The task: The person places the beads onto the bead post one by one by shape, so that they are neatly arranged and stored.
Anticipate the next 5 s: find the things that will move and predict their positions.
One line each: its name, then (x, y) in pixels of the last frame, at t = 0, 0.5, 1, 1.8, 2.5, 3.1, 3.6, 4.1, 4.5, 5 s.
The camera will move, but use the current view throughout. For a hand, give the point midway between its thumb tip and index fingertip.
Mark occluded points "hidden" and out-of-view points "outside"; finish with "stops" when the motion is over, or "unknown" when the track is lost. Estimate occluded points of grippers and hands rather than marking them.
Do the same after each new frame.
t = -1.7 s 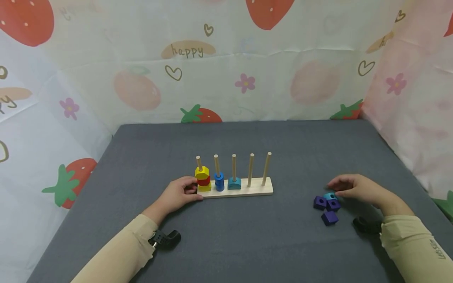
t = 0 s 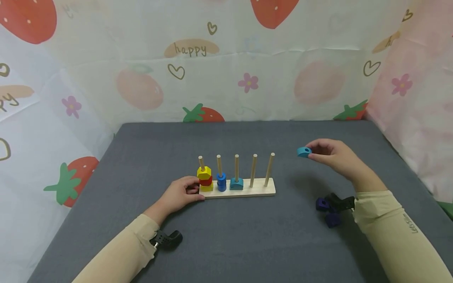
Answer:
teal half-round bead: (304, 152) (272, 137) (243, 141) (235, 152) (236, 157) (236, 164) (236, 172) (237, 179) stops
right hand: (298, 152) (268, 140) (240, 144) (233, 154) (235, 157) (238, 160) (236, 170) (236, 175) (236, 175) (237, 168)

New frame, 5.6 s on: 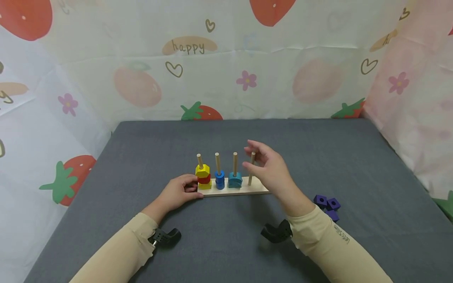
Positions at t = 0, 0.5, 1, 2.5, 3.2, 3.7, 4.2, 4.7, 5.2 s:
purple square bead: (333, 204) (333, 204) (333, 204) (333, 204) (322, 183) (302, 148) (272, 135) (256, 146) (254, 155)
right hand: (241, 152) (254, 152) (289, 159) (321, 200) (310, 182) (293, 151) (265, 139) (250, 148) (248, 157)

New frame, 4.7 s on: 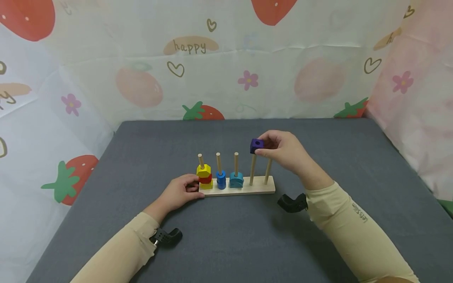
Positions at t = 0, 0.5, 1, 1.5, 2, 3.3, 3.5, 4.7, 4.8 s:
purple square bead: (257, 146) (255, 155) (255, 160) (254, 165) (253, 174) (252, 183) stops
right hand: (251, 148) (250, 156) (250, 161) (251, 166) (249, 174) (251, 180) (261, 176) (307, 197) (307, 197)

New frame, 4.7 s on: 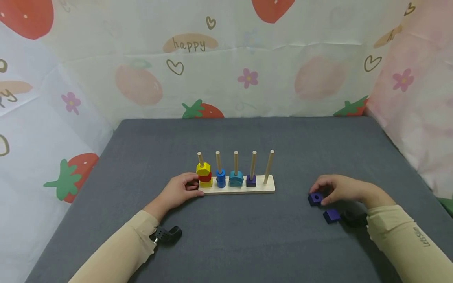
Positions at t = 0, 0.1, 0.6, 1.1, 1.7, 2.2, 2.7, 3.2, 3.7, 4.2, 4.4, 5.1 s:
purple square bead: (315, 199) (315, 199) (307, 169) (281, 138) (257, 148) (255, 152) (255, 153) (253, 165) (252, 173) stops
right hand: (306, 195) (306, 195) (298, 169) (274, 141) (252, 151) (251, 155) (250, 155) (250, 165) (249, 173) (250, 178) (250, 178) (290, 176)

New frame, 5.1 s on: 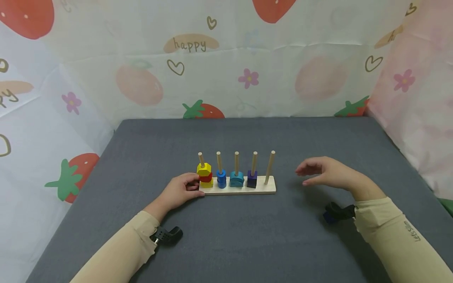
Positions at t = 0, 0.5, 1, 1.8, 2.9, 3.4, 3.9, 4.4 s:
purple square bead: (330, 218) (330, 218) (331, 217) (327, 201) (258, 143) (256, 152) (255, 162) hidden
right hand: (291, 176) (315, 190) (319, 205) (315, 196) (252, 144) (250, 153) (250, 162) unknown

